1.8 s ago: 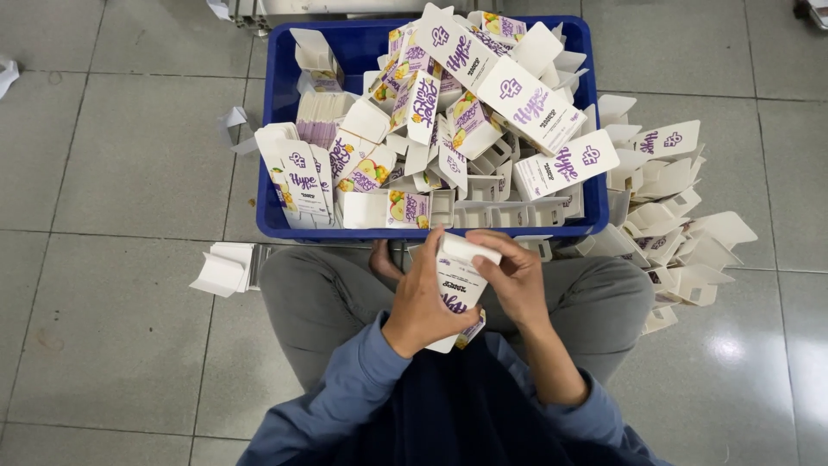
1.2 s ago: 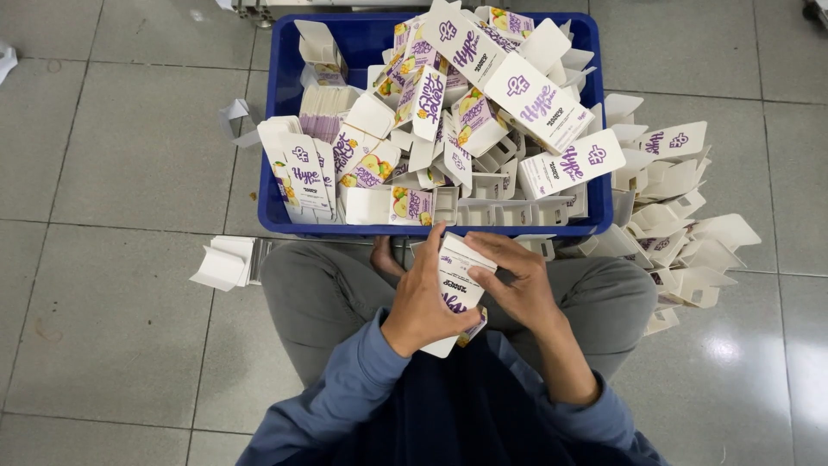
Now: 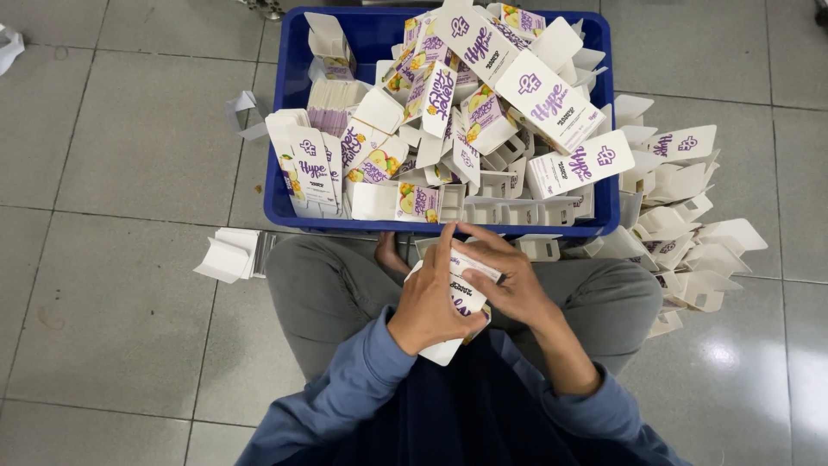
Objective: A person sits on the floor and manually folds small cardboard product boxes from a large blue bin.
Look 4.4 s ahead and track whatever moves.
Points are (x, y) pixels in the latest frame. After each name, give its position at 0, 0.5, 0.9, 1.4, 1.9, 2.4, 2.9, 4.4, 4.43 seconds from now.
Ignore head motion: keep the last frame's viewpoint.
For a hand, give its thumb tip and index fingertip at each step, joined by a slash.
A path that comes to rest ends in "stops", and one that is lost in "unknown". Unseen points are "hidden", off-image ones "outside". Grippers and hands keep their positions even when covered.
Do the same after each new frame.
white and purple Hype carton: (463, 290) (439, 267) (322, 205) (396, 281) (426, 281) (416, 279) (293, 252) (136, 370) (136, 370)
white and purple Hype carton: (476, 329) (476, 329) (447, 302) (508, 261) (516, 294) (451, 313) (322, 279) (182, 382) (182, 382)
left hand: (477, 312)/(451, 221) (469, 276)/(418, 209) (299, 203)/(339, 198) (388, 265)/(414, 273) (408, 271)/(435, 286) (390, 269)/(415, 268) (366, 303)/(287, 251) (212, 374)/(173, 363) (212, 375)/(172, 364)
right hand: (460, 274)/(452, 245) (488, 255)/(481, 201) (453, 322)/(468, 276) (502, 293)/(524, 260) (524, 314)/(525, 273) (465, 335)/(452, 286) (422, 283)/(418, 217) (252, 241)/(235, 220) (252, 241)/(235, 218)

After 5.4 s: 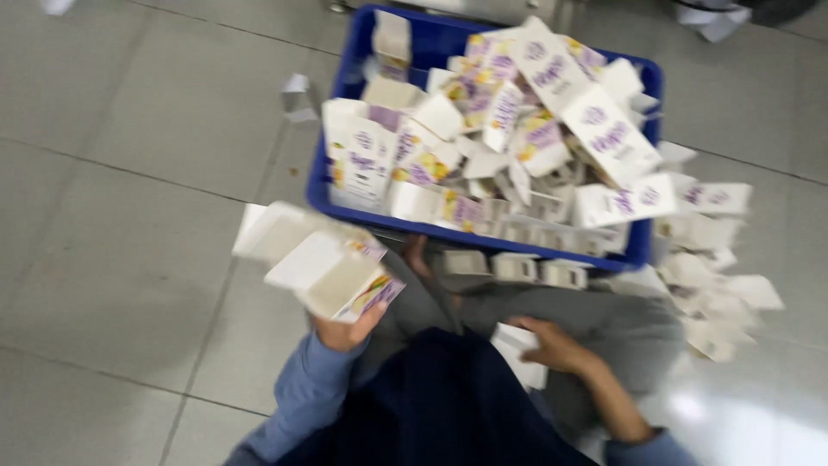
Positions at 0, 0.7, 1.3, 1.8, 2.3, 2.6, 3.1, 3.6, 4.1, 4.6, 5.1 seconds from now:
white and purple Hype carton: (317, 243) (396, 156) (392, 139) (461, 210) (462, 205) (461, 202) (459, 205) (453, 218) stops
white and purple Hype carton: (347, 285) (422, 191) (418, 178) (480, 238) (480, 235) (479, 233) (466, 242) (476, 247) (470, 257) stops
white cardboard insert: (516, 344) (662, 340) (672, 329) (673, 335) (690, 323) (572, 241) (500, 233) (496, 243) hidden hidden hidden
white cardboard insert: (519, 349) (694, 344) (709, 333) (688, 333) (669, 340) stops
white cardboard insert: (525, 364) (552, 357) stops
left hand: (388, 301)/(363, 266) (446, 216)/(388, 180) (444, 206)/(386, 167) (479, 247)/(475, 209) (478, 249)/(442, 196) (481, 256)/(437, 199) (473, 257)/(435, 197) (479, 257)/(435, 202) (483, 252)/(436, 207) (482, 254)/(441, 205) (480, 240)/(431, 203)
right hand: (522, 360)/(509, 323) (683, 343)/(694, 343) (692, 337)/(681, 334) (708, 350)/(708, 336) (724, 317)/(727, 305) (569, 290)/(585, 216) (514, 254)/(497, 235) (502, 241)/(509, 218) (490, 238)/(481, 258) (466, 252)/(467, 257) (478, 247)/(473, 251)

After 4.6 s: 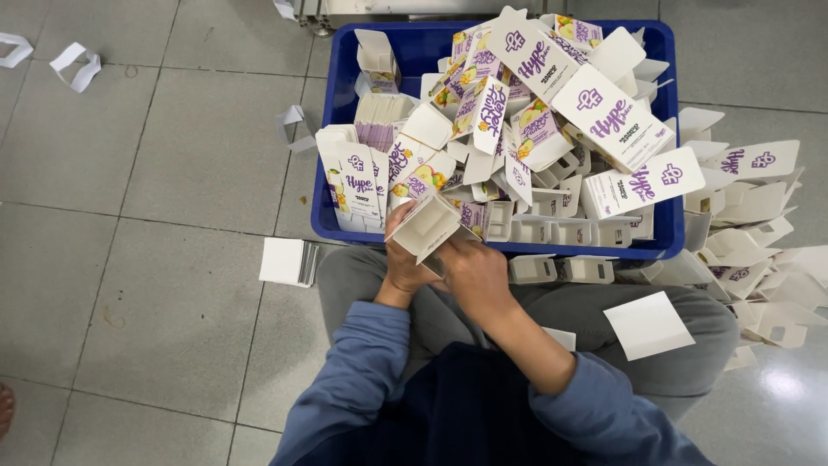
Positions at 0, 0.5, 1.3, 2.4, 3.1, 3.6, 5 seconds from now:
white and purple Hype carton: (426, 227) (423, 226) (404, 206) (397, 199) (398, 194) (436, 214) (438, 218)
white and purple Hype carton: (446, 254) (442, 255) (429, 230) (426, 226) (429, 224) (458, 243) (447, 252)
white cardboard insert: hidden hidden (428, 232) (424, 231) (426, 229) (461, 246) hidden
white cardboard insert: (648, 326) (648, 326) (648, 326) (726, 315) (724, 317) (707, 330) (447, 230)
left hand: (462, 251)/(410, 209) (457, 238)/(396, 210) (452, 238)/(402, 206) (443, 232)/(394, 204) (445, 233)/(394, 202) (460, 264)/(425, 197) (466, 252)/(416, 208)
right hand: (441, 253)/(442, 257) (450, 246)/(445, 251) (517, 295)/(516, 278) (730, 330)/(733, 299) (708, 339)/(713, 301) (691, 346)/(726, 310) (463, 224)/(450, 232)

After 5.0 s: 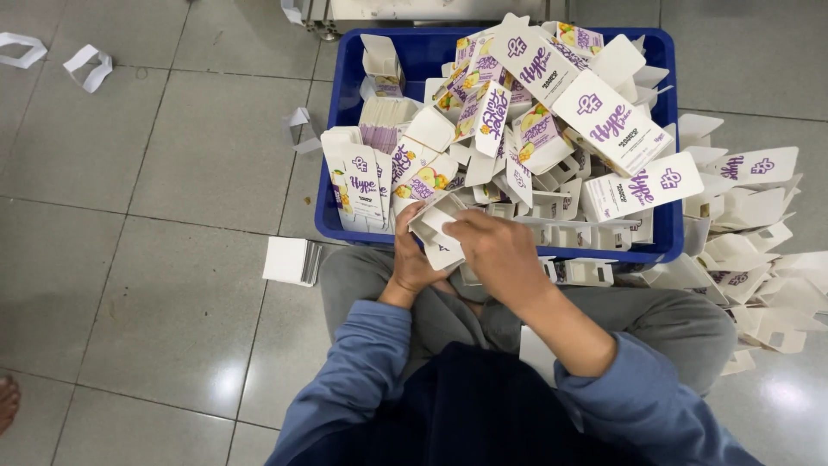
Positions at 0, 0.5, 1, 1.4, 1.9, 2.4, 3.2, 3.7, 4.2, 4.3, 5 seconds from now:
white and purple Hype carton: (437, 220) (438, 216) (435, 218) (437, 217) (436, 212) (443, 218) (481, 278) (325, 184) (362, 26) (374, 22) (402, 80)
white and purple Hype carton: (445, 254) (445, 256) (443, 254) (449, 255) (446, 256) (449, 258) (494, 316) (372, 219) (384, 31) (397, 27) (427, 52)
left hand: (465, 254)/(415, 210) (466, 256)/(424, 216) (464, 249)/(422, 212) (465, 251)/(423, 212) (465, 252)/(424, 213) (460, 241)/(425, 213) (507, 320)/(456, 250) (401, 225)/(351, 196) (403, 68)/(341, 28) (412, 65)/(357, 28) (395, 19)/outside
right hand: (460, 224)/(447, 232) (454, 226)/(438, 234) (442, 229)/(426, 230) (447, 225)/(450, 231) (454, 219)/(457, 231) (454, 235)/(463, 251) (574, 330)/(592, 267) (556, 304)/(552, 278) (568, 335)/(564, 315) (561, 339)/(559, 325) (569, 299)/(564, 285)

